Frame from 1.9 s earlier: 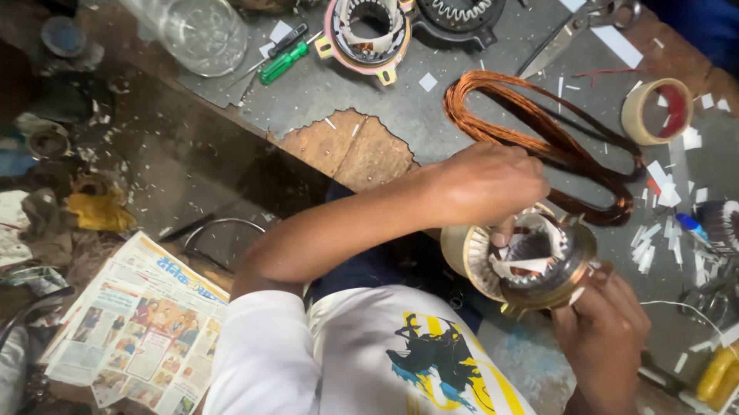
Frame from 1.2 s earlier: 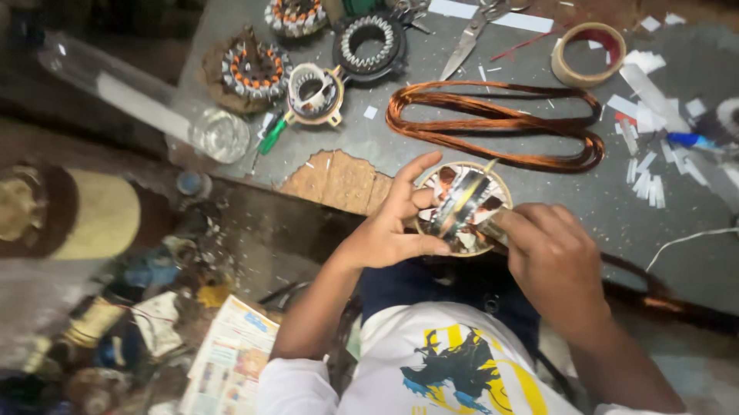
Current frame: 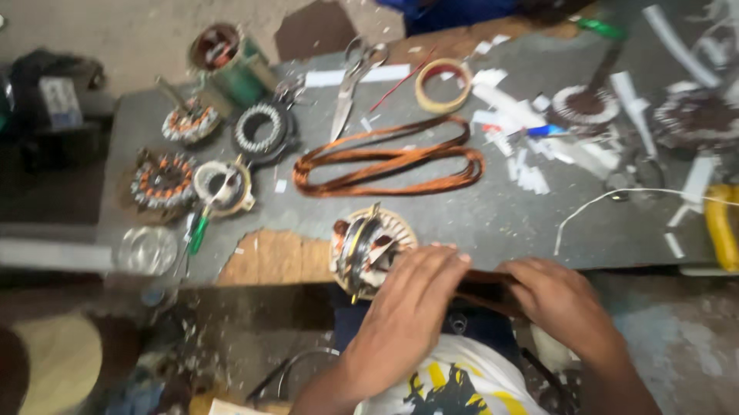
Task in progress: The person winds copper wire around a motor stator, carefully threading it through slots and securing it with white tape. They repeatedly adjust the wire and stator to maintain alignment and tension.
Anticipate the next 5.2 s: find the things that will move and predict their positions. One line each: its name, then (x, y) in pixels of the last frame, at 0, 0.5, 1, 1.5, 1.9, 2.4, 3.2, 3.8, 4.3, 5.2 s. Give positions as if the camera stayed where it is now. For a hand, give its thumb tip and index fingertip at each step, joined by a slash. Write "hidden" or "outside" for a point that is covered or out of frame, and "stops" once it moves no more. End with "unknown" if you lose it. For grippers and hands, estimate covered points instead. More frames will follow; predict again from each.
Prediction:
copper wire coil: (491, 290) (527, 285) (529, 291) (548, 305) (545, 285) (519, 276) (529, 288) (433, 268) (452, 277) (422, 256)
left hand: (438, 297)/(459, 257) (442, 273)/(459, 240) (480, 274)/(493, 257) (485, 277)/(492, 262) (471, 262)/(482, 245) (462, 256)/(471, 240) (488, 271)/(499, 257) (505, 307)/(513, 294) (409, 338)/(405, 333) (366, 297)/(369, 279)
right hand: (513, 288)/(505, 268) (630, 291)/(597, 290) (631, 294)/(593, 292) (475, 344)/(464, 295) (459, 306)/(446, 293) (577, 312)/(563, 309) (618, 325)/(590, 309) (545, 308)/(505, 301) (430, 304)/(412, 301) (399, 308)/(393, 292)

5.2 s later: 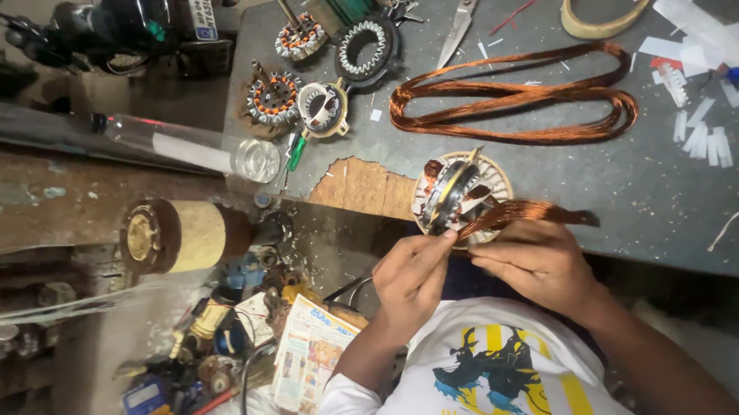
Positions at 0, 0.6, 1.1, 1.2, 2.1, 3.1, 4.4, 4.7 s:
motor stator with brass flange: (454, 195) (454, 195) (459, 215) (461, 215) (468, 217) (469, 222) (471, 224) (477, 222)
copper wire coil: (520, 216) (536, 218) (520, 245) (522, 245) (511, 263) stops
left hand: (444, 250)/(449, 232) (403, 261)/(402, 246) (435, 218)/(437, 215) (437, 221)/(439, 216) (426, 223)/(438, 214) (422, 222)/(449, 211) (414, 220)/(430, 212) (433, 223)/(444, 212)
right hand: (480, 268)/(477, 250) (487, 251)/(489, 243) (473, 253)/(478, 245) (474, 253)/(478, 245) (484, 267)/(477, 253) (477, 261)/(477, 247) (485, 261)/(491, 244) (483, 258)/(490, 245)

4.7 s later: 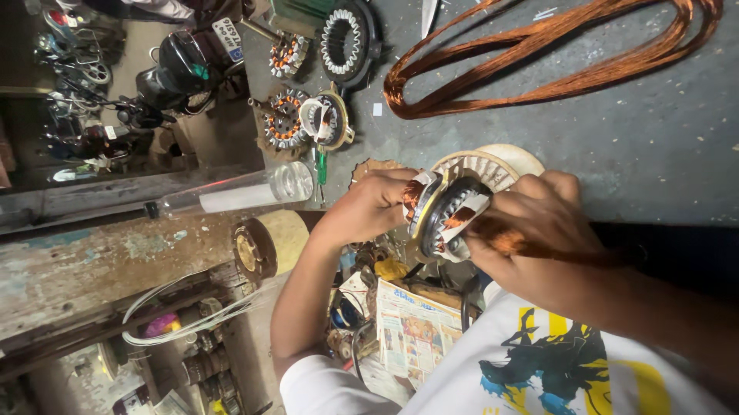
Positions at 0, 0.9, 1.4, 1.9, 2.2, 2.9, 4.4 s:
motor stator with brass flange: (447, 213) (446, 219) (444, 216) (446, 197) (460, 188) stops
copper wire coil: (514, 243) (515, 256) (507, 228) (533, 223) (524, 230) stops
left hand: (420, 216)/(429, 203) (407, 216)/(418, 210) (408, 216)/(428, 206) (415, 200)/(421, 182) (368, 231)/(360, 217) (508, 289)/(508, 279) (527, 333)/(522, 303)
right hand: (472, 246)/(476, 230) (470, 251)/(473, 233) (490, 252)/(467, 242) (533, 304)/(497, 266) outside outside (527, 219)/(523, 204)

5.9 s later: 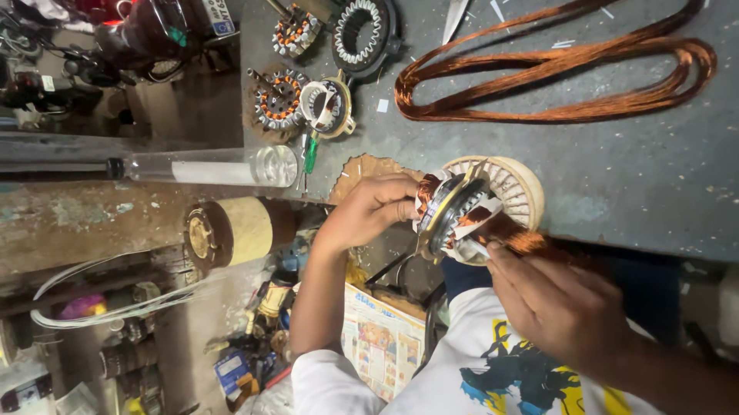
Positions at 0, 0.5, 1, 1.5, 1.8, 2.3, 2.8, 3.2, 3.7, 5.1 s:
motor stator with brass flange: (456, 214) (456, 221) (455, 224) (454, 227) (458, 223) (457, 226) (459, 227) (456, 222) (454, 217) (479, 199)
copper wire coil: (525, 243) (525, 243) (525, 243) (525, 243) (525, 243) (525, 243) (525, 243) (525, 243) (525, 243) (547, 256)
small white insulation strip: (477, 247) (477, 251) (475, 255) (475, 257) (478, 253) (472, 262) (468, 265) (465, 259) (459, 254) hidden
left hand: (422, 213)/(428, 198) (423, 220)/(425, 208) (421, 220)/(425, 210) (423, 223)/(426, 212) (425, 220)/(427, 210) (423, 223)/(427, 211) (427, 223)/(432, 212) (423, 220)/(432, 209) (419, 215)/(428, 206) (413, 206)/(429, 192)
right hand: (496, 271)/(498, 246) (490, 279)/(493, 251) (489, 280)/(488, 248) (490, 280)/(491, 255) (492, 279)/(495, 257) (499, 293)/(496, 272) (510, 307)/(488, 266) (508, 296)/(486, 257) (506, 289)/(476, 247) (545, 224)/(529, 205)

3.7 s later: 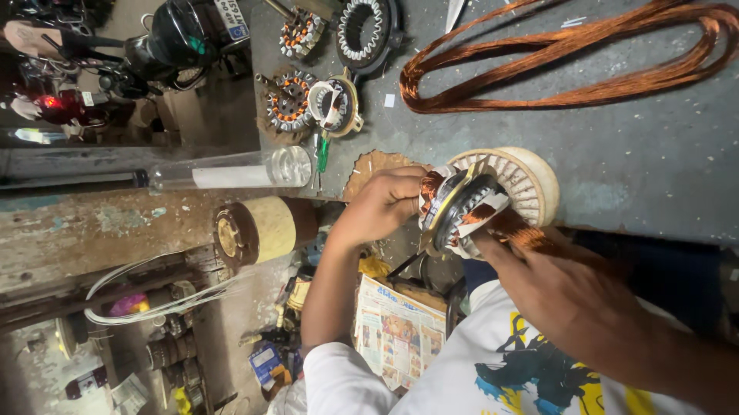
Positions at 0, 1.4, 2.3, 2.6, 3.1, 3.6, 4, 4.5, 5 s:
motor stator with brass flange: (462, 207) (480, 192) (479, 187) (468, 194) (467, 199) (457, 199) (458, 201) (459, 207) (460, 210)
copper wire coil: (531, 239) (529, 259) (484, 262) (456, 248) (495, 294) (485, 275) (485, 282) (489, 290) (486, 280)
left hand: (427, 208)/(436, 198) (420, 199)/(436, 183) (447, 187)/(449, 176) (449, 187)/(452, 176) (448, 183)/(459, 179) (439, 180)/(439, 169) (438, 182)/(439, 169) (438, 189)/(432, 173) (437, 191)/(431, 180)
right hand: (518, 278)/(486, 236) (553, 209)/(537, 192) (549, 235)/(549, 203) (505, 234)/(486, 217) (492, 213)/(486, 200) (497, 208)/(492, 201) (490, 210)/(484, 196) (496, 218)/(488, 204) (495, 221)/(487, 214)

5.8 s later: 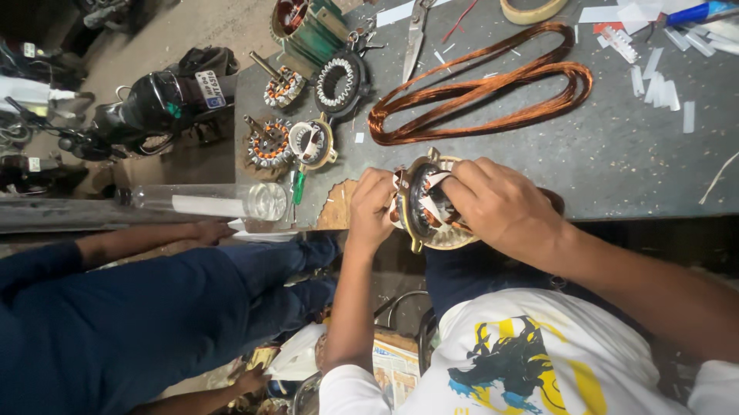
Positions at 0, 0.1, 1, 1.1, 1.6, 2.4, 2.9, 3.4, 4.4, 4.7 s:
motor stator with brass flange: (425, 202) (427, 200) (433, 201) (434, 201) (442, 199) (431, 199) (437, 193) (429, 186) stops
copper wire coil: (508, 213) (510, 212) (518, 213) (521, 213) (527, 214) (481, 228) (496, 210) (492, 199) stops
small white insulation strip: (688, 116) (688, 116) (688, 116) (688, 116) (688, 116) (688, 116) (688, 116) (674, 100) (471, 219) (488, 188)
left hand: (409, 197)/(400, 185) (408, 195)/(400, 184) (406, 197)/(399, 191) (405, 199)/(400, 191) (407, 200)/(402, 192) (401, 183)/(393, 195) (390, 188)/(392, 183) (372, 229)/(364, 217) (460, 227)/(453, 214) (394, 196)/(390, 191)
right hand: (460, 203)/(451, 187) (457, 203)/(449, 188) (465, 210)/(456, 197) (463, 209)/(455, 196) (467, 209)/(458, 197) (453, 188)/(451, 159) (489, 181)/(485, 155) (687, 121)/(700, 115) (481, 228)/(479, 208) (503, 197)/(502, 188)

